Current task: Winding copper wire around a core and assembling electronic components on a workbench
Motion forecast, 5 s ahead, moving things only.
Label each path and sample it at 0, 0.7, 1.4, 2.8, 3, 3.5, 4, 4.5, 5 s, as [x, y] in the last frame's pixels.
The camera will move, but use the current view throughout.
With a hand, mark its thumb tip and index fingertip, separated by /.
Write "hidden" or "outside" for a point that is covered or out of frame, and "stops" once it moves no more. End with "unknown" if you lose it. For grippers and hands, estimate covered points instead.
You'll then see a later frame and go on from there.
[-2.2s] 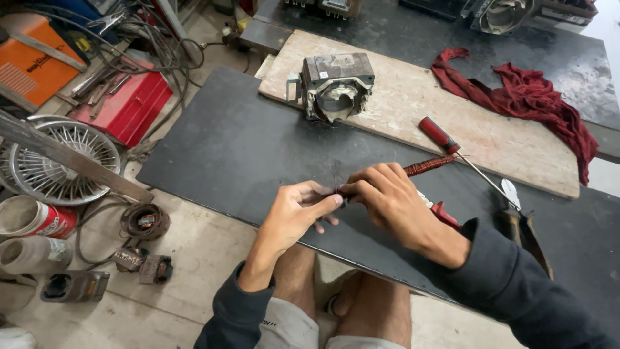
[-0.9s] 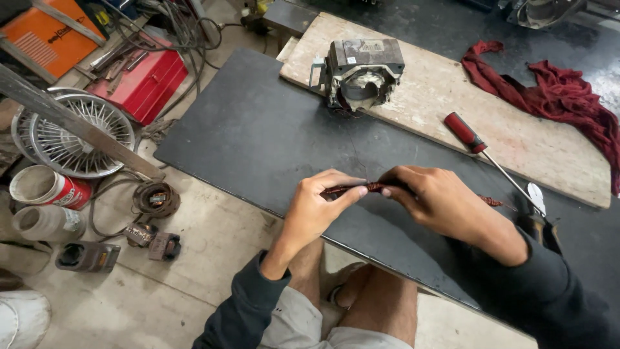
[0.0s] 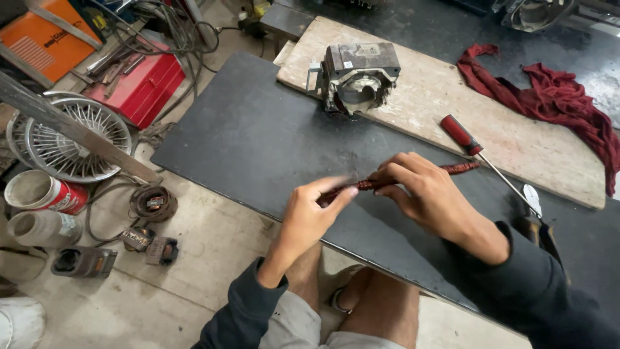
wound copper wire bundle: [376, 183] [380, 188] [389, 174] [381, 167] [369, 166] [381, 155] [363, 164] [369, 159] [373, 160]
left hand: [355, 188]/[355, 180] [350, 194]/[355, 184] [354, 186]/[354, 176] [350, 175]/[349, 165] [348, 173]/[348, 165] [347, 170]/[346, 163] [341, 171]/[342, 162] stops
right hand: [373, 191]/[376, 184] [369, 200]/[373, 183] [369, 190]/[372, 177] [366, 179]/[366, 155] [368, 173]/[361, 160] [373, 165]/[361, 164] [364, 173]/[355, 162] [370, 165]/[366, 160] [368, 169]/[371, 162]

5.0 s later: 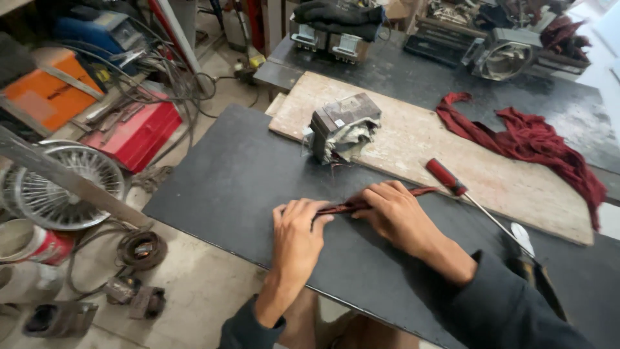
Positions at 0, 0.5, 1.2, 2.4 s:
wound copper wire bundle: [360, 205] [366, 207] [358, 207] [318, 214]
red cloth rag: [525, 139] [525, 139] [465, 165] [418, 192]
left hand: [331, 216]/[332, 205] [324, 219]/[328, 208] [316, 220]/[324, 210] [318, 220]/[320, 212]
right hand: [356, 214]/[359, 207] [533, 199]/[536, 188] [461, 150]/[460, 152] [365, 221]/[330, 212]

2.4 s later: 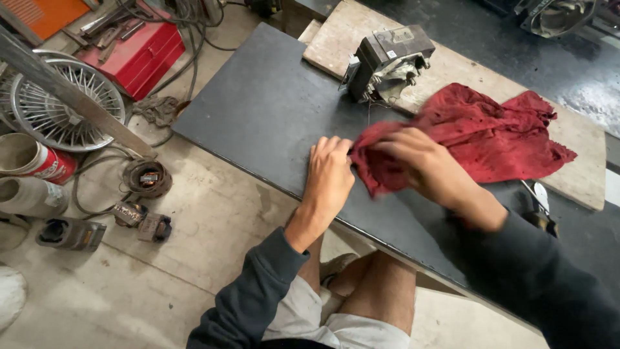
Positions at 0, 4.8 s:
wound copper wire bundle: [351, 153] [543, 15]
red cloth rag: [470, 136] outside

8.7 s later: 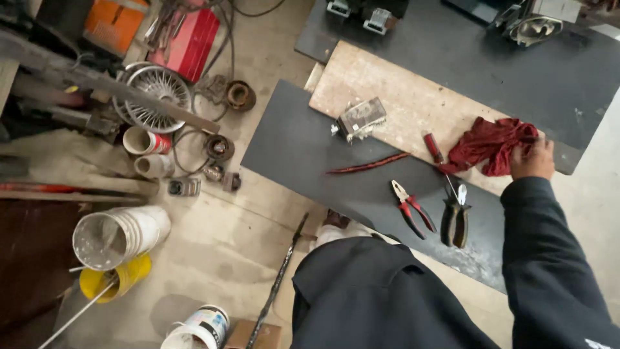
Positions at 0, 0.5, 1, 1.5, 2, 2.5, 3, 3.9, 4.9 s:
wound copper wire bundle: [368, 166] [368, 166] [368, 166] [368, 166] [368, 166] [371, 148] [386, 139] [392, 133] [451, 178]
right hand: [516, 149]/[533, 140] [543, 200]/[548, 195] [462, 196]/[471, 191] [416, 191]/[413, 195] [355, 166]/[360, 179] [353, 158]/[364, 165] [360, 154]/[370, 158] [365, 155]/[374, 154] [369, 151]/[375, 157]

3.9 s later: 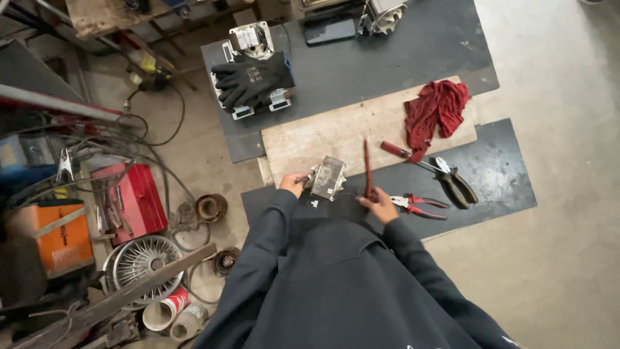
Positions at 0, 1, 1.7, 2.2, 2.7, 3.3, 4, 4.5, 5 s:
wound copper wire bundle: [368, 176] [442, 175] stops
left hand: [308, 176]/[312, 172] [288, 193]/[290, 189] [302, 183]/[301, 179] [294, 184]/[296, 176] [268, 179]/[295, 177] [294, 171]/[304, 172] [307, 141]/[321, 151] [291, 172]/[301, 175] [292, 182]/[293, 181]
right hand: [358, 200]/[364, 191] [361, 198]/[368, 196] [343, 192]/[342, 193] [400, 190]/[401, 188] [350, 189]/[355, 189] [344, 186]/[348, 185] [340, 187]/[343, 181] [390, 226]/[395, 216] [352, 200]/[355, 200]

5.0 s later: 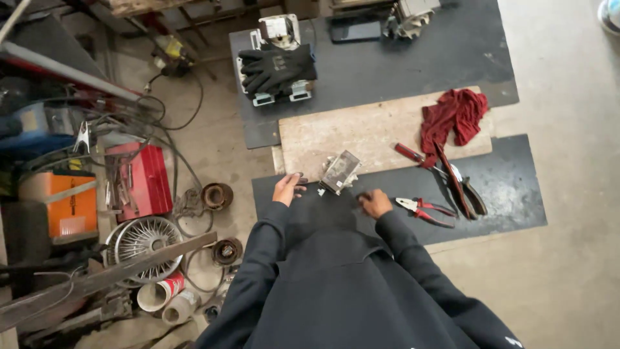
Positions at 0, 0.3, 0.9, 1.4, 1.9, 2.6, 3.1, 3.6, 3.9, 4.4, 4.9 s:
left hand: [300, 173]/[301, 173] [313, 167]/[312, 168] [326, 145]/[324, 144] [312, 149]/[316, 152] [304, 168]/[304, 168] [312, 165]/[310, 165] [321, 158]/[319, 160] [309, 177]/[308, 177] [310, 175]/[310, 175] [315, 169]/[312, 170] [321, 155]/[319, 161]
right hand: [357, 198]/[360, 198] [343, 193]/[343, 192] [352, 192]/[355, 191] [392, 237]/[394, 234] [365, 176]/[365, 171] [344, 201]/[346, 202] [355, 200]/[356, 198] [409, 216]/[412, 209] [357, 186]/[360, 187] [340, 206]/[338, 202] [343, 199]/[344, 194]

